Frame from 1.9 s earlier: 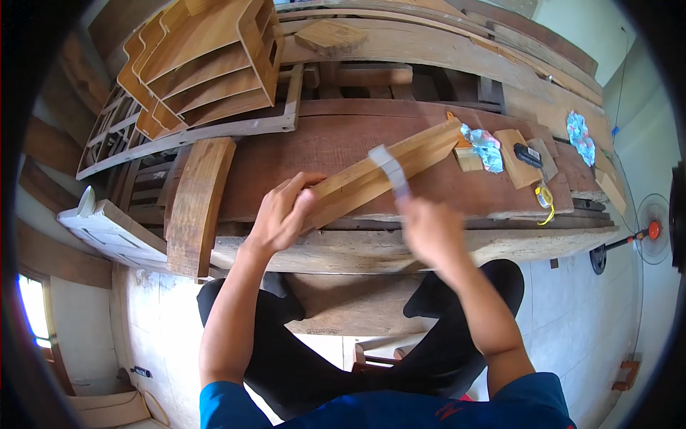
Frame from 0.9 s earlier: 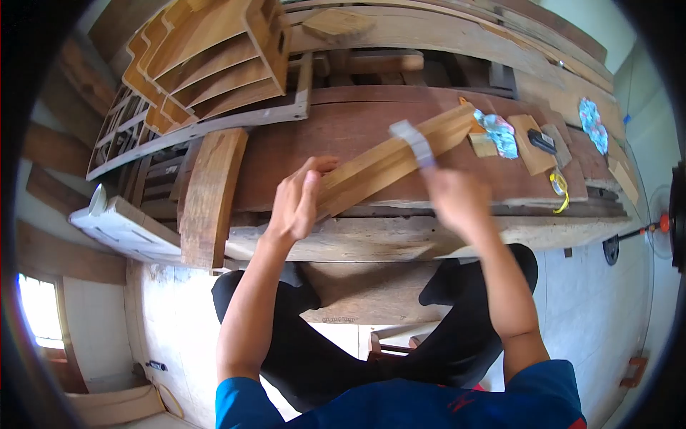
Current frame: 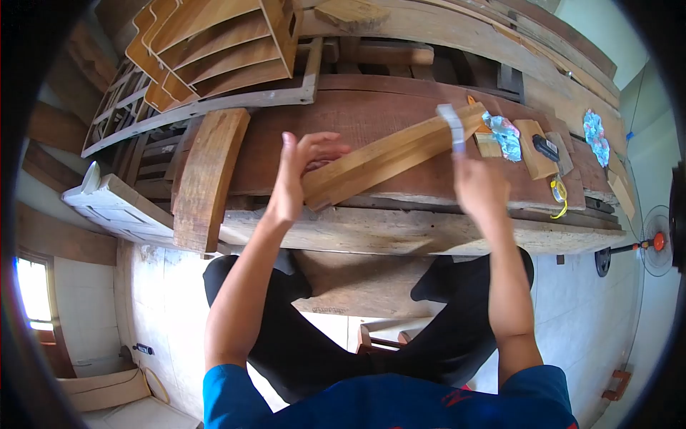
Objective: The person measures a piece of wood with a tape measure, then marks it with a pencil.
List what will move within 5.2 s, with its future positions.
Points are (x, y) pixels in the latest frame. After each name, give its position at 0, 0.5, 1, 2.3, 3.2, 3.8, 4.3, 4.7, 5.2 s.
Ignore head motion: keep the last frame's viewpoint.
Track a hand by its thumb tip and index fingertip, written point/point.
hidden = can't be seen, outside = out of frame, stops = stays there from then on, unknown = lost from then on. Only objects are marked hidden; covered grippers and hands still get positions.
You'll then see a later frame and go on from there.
white and purple toothbrush: (458, 133) (353, 194) (374, 176) (430, 148) (414, 163) (466, 132) (366, 190) (377, 183) (414, 154)
left hand: (287, 131)/(338, 137) (259, 134)/(327, 129) (253, 136)/(328, 124) unknown
right hand: (453, 156)/(462, 183) (363, 217)/(384, 236) (383, 198)/(403, 223) (434, 170)/(444, 193) (423, 183)/(437, 210) (458, 151)/(465, 183) (388, 202)/(407, 224) (387, 206)/(408, 230) (418, 177)/(429, 202)

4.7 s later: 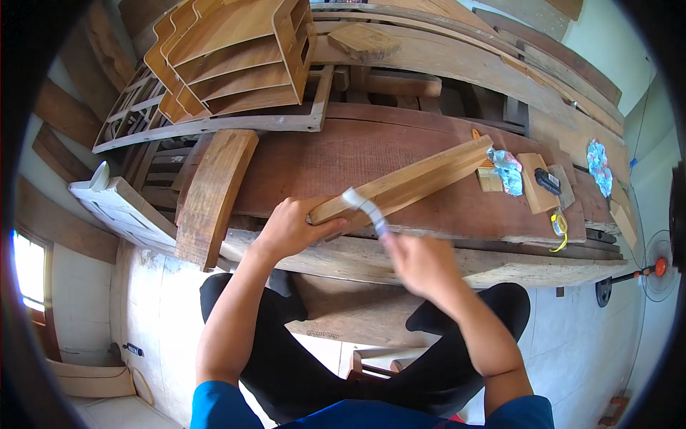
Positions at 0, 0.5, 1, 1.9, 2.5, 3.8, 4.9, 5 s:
white and purple toothbrush: (375, 216) (413, 189) (371, 227) (415, 186) (411, 192) (372, 225) (415, 195) (384, 217)
left hand: (343, 226)/(333, 208) (343, 224)/(335, 205) (345, 224)/(335, 208) (343, 223)/(333, 206) (343, 223)/(332, 208) (358, 230)/(366, 196) (350, 219)/(353, 192) (352, 220)/(356, 193)
right hand: (384, 238)/(403, 263) (415, 212)/(425, 237) (383, 248)/(404, 268) (417, 207)/(430, 235) (414, 213)/(427, 241) (381, 251)/(388, 262) (422, 219)/(426, 224) (396, 242)/(400, 245)

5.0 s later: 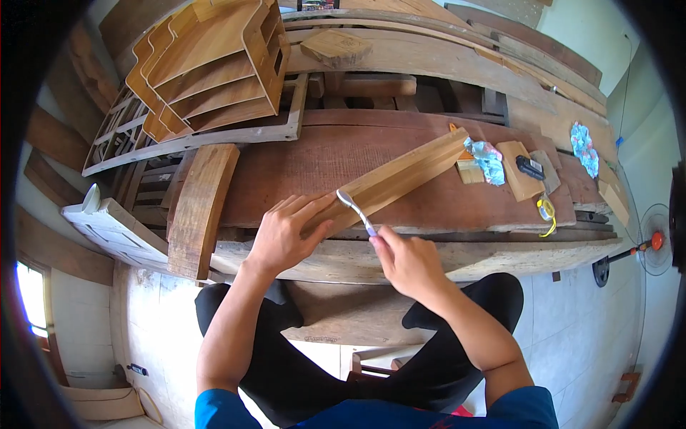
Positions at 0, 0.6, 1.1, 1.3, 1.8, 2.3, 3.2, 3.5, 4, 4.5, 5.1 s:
white and purple toothbrush: (362, 217) (377, 202) (377, 199) (361, 212) (368, 207) (369, 207) (359, 218) (362, 216) (382, 198) (361, 212) (376, 196)
right hand: (376, 240)/(381, 243) (386, 226)/(390, 235) (388, 222)/(390, 235) (372, 237)/(376, 250) (380, 228)/(385, 233) (381, 231)/(386, 237) (372, 241)/(376, 249) (374, 241)/(374, 249) (391, 221)/(394, 230) (369, 238)/(373, 244) (385, 221)/(389, 229)

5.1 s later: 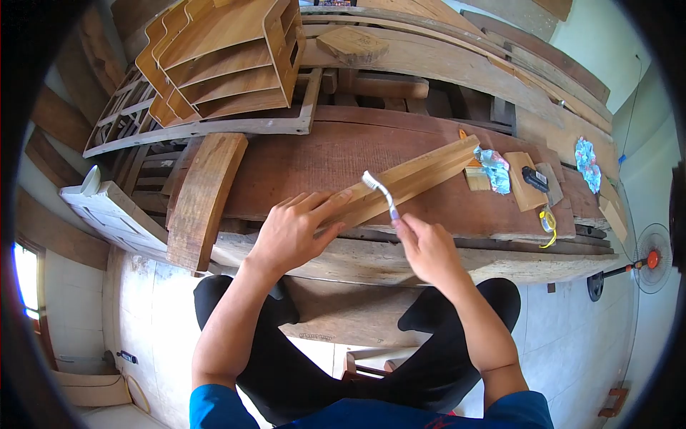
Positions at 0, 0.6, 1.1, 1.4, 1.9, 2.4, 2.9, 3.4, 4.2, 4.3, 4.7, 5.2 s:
white and purple toothbrush: (388, 197) (388, 197) (366, 217) (376, 211) (377, 209) (373, 211) (386, 199) (376, 214) (380, 206) (404, 187) (401, 189) (359, 223)
right hand: (396, 223)/(398, 230) (396, 221)/(397, 226) (377, 247)/(379, 251) (386, 238)/(390, 241) (387, 234)/(392, 239) (383, 240)/(386, 246) (396, 224)/(401, 234) (383, 239)/(398, 261) (386, 226)/(400, 253) (401, 211)/(414, 241) (403, 211)/(416, 243) (363, 246)/(380, 272)

